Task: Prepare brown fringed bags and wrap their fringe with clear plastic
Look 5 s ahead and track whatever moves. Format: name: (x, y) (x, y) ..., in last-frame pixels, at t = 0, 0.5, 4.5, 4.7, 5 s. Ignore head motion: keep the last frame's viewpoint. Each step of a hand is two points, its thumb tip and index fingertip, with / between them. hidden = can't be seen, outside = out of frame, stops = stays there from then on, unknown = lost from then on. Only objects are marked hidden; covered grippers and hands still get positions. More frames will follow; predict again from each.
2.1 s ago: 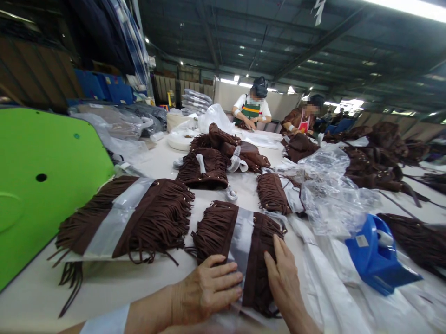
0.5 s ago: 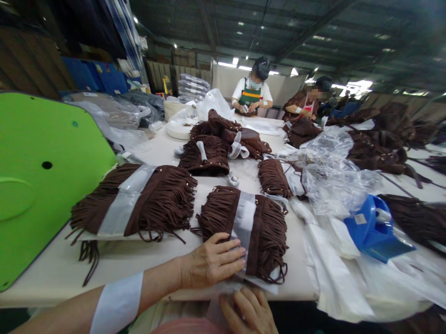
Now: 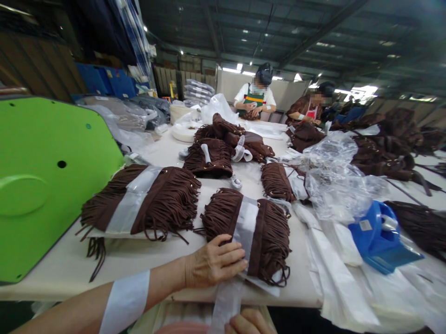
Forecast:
brown fringed bag: (246, 234) (245, 231) (246, 231) (245, 225) (241, 222)
clear plastic strip: (244, 236) (244, 231) (245, 225) (247, 223) (244, 219)
left hand: (235, 269)/(246, 266) (228, 287)/(239, 273) (244, 254)/(246, 249) (246, 258)/(247, 249) (247, 257)/(246, 248)

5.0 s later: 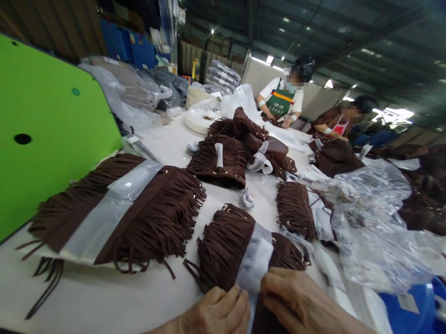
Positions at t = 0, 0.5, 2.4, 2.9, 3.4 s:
left hand: (249, 328)/(249, 308) (244, 307)/(248, 307) unknown
right hand: (268, 299)/(276, 313) (261, 278)/(265, 288) unknown

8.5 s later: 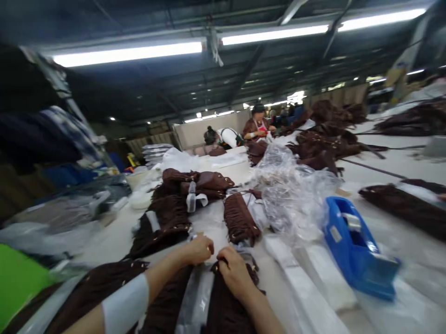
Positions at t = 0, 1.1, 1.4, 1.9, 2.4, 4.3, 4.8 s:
brown fringed bag: (199, 302) (198, 309) (198, 314) (198, 313) (199, 316) hidden (191, 318)
clear plastic strip: (197, 300) (201, 303) (200, 308) (201, 308) (203, 312) hidden (190, 318)
left hand: (213, 253)/(210, 251) (186, 284)/(204, 263) stops
right hand: (223, 262)/(215, 261) (213, 271)/(205, 266) (208, 270)/(204, 268) (210, 266)/(208, 269) (214, 266)/(212, 269) (268, 255)/(274, 238) unknown

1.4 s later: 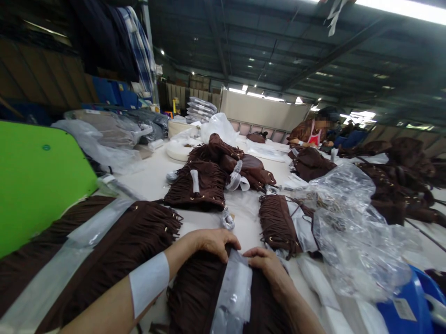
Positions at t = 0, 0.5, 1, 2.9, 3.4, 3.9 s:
brown fringed bag: (231, 297) (231, 296) (232, 300) hidden (235, 304) (234, 320)
clear plastic strip: (234, 293) (235, 293) (236, 298) hidden (233, 304) (234, 320)
right hand: (249, 262)/(243, 257) (254, 260)/(249, 261) (257, 262)/(251, 262) (361, 308)/(367, 290) unknown

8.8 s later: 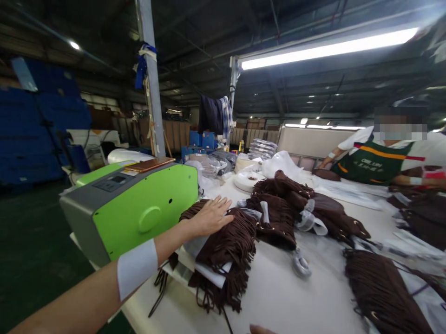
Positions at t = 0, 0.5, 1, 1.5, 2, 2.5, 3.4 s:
brown fringed bag: (220, 243) (214, 240) (215, 239) (214, 237) (213, 235) (213, 233) (214, 237)
clear plastic strip: (199, 241) (193, 242) (205, 229) stops
left hand: (230, 217)/(229, 203) (225, 222)/(227, 209) (211, 267)/(230, 241) (212, 267)/(227, 248) (209, 265)/(221, 263) (209, 267)/(223, 267) (209, 258)/(225, 250)

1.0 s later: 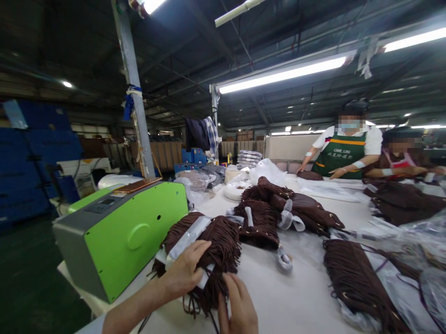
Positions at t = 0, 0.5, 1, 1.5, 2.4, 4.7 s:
left hand: (194, 273)/(212, 247) (195, 272)/(209, 253) (192, 271)/(202, 267) (192, 272)/(204, 270) (192, 265)/(206, 254) unknown
right hand: (222, 288)/(221, 269) (228, 282)/(224, 280) (222, 266)/(225, 265) (225, 259)/(219, 254) (218, 273)/(217, 264) (200, 231)/(203, 226)

